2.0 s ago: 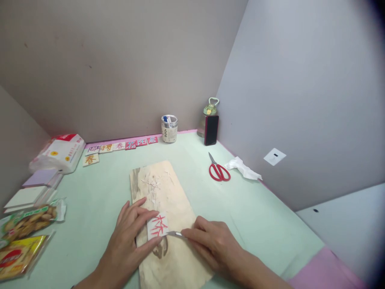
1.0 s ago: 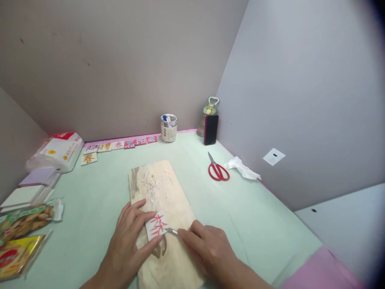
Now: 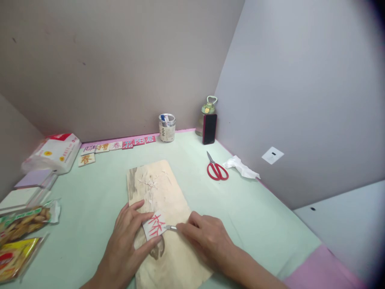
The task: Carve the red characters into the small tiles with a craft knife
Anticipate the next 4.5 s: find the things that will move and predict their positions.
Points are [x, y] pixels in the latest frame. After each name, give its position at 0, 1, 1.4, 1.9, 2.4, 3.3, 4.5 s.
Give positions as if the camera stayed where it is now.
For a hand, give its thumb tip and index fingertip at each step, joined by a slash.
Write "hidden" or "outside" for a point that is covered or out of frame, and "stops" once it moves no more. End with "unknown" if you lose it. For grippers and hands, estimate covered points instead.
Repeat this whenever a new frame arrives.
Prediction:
silver craft knife: [174, 228] [176, 227] [175, 225] [175, 222] [176, 224] [176, 224] [175, 220]
right hand: [190, 230]/[179, 230] [189, 230]/[178, 228] [189, 230]/[179, 229] [186, 223]/[176, 222] [187, 226]/[177, 223] [185, 225]/[176, 224] [184, 216]/[179, 222]

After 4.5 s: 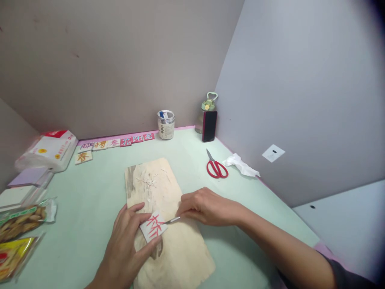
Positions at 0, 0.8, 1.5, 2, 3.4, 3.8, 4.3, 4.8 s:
silver craft knife: [174, 219] [173, 215] [179, 233] [177, 232] [180, 225] [171, 217] [162, 242] [166, 221]
right hand: [183, 215]/[178, 221] [176, 209]/[176, 213] [189, 238]/[179, 235] [186, 235]/[179, 233] [194, 235]/[184, 226] [171, 234]/[170, 230] [172, 229]/[174, 236] [176, 220]/[175, 223]

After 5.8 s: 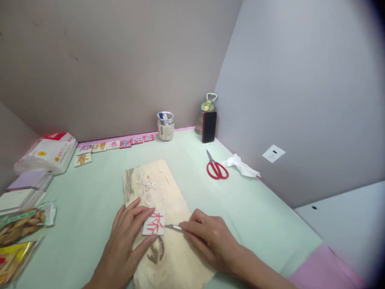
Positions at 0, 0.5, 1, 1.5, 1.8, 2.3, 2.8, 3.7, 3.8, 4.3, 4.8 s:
silver craft knife: [177, 229] [176, 229] [175, 231] [176, 232] [174, 231] [173, 230] [176, 229] [172, 226] stops
left hand: [151, 231]/[154, 211] [152, 231]/[154, 212] [152, 231]/[154, 213] [153, 231]/[154, 213] [153, 231]/[154, 214] [154, 232]/[153, 215] [154, 232]/[153, 216] [155, 231]/[151, 216] stops
right hand: [189, 232]/[178, 229] [189, 234]/[178, 232] [186, 235]/[177, 235] [188, 236]/[180, 236] [186, 236]/[180, 238] [185, 235]/[178, 234] [187, 235]/[181, 237] [187, 234]/[178, 230] [187, 235]/[177, 229] [185, 231]/[176, 225] [186, 233]/[178, 230]

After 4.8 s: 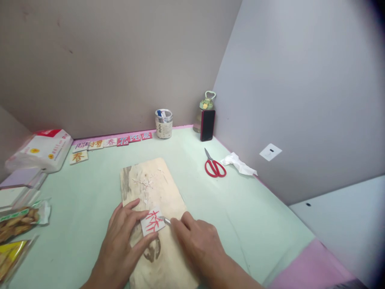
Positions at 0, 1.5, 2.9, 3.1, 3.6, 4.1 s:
right hand: [183, 230]/[176, 227] [184, 228]/[175, 224] [183, 219]/[173, 221] [184, 215]/[176, 217] [184, 212]/[182, 218] [184, 210]/[178, 216]

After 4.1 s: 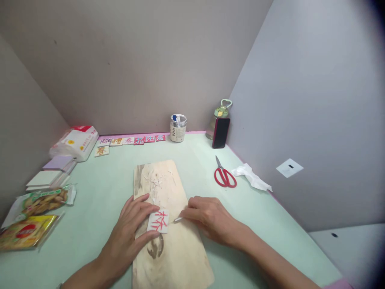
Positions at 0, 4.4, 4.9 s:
small white tile with red character 桥: [158, 222] [165, 212] [169, 208]
silver craft knife: [179, 219] [179, 240] [183, 226]
left hand: [157, 228]/[159, 211] [100, 194]/[112, 190] [166, 211]/[173, 204]
right hand: [189, 214]/[183, 219] [178, 219]/[168, 209] [177, 221]/[178, 195]

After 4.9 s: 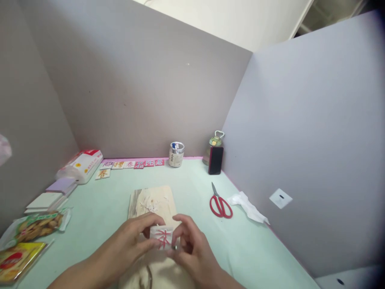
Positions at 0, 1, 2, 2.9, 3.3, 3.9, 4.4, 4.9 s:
small white tile with red character 桥: [161, 238] [165, 239] [168, 247] [124, 207] [123, 206] [155, 222] [158, 224] [158, 224]
silver craft knife: [174, 261] [182, 225] [186, 222] [158, 224] [164, 220] [177, 218] [178, 221] [177, 225]
left hand: [158, 242]/[166, 233] [160, 244]/[171, 220] [162, 259]/[177, 228] [122, 218]/[131, 192] [121, 214]/[130, 189] [153, 230]/[161, 207] [156, 232]/[162, 212] [156, 230]/[163, 211]
right hand: [168, 254]/[172, 223] [173, 235]/[178, 244] [178, 230]/[178, 241] [154, 233]/[152, 245] [158, 219]/[152, 232] [183, 222]/[178, 225] [184, 222]/[179, 223] [186, 224]/[178, 226]

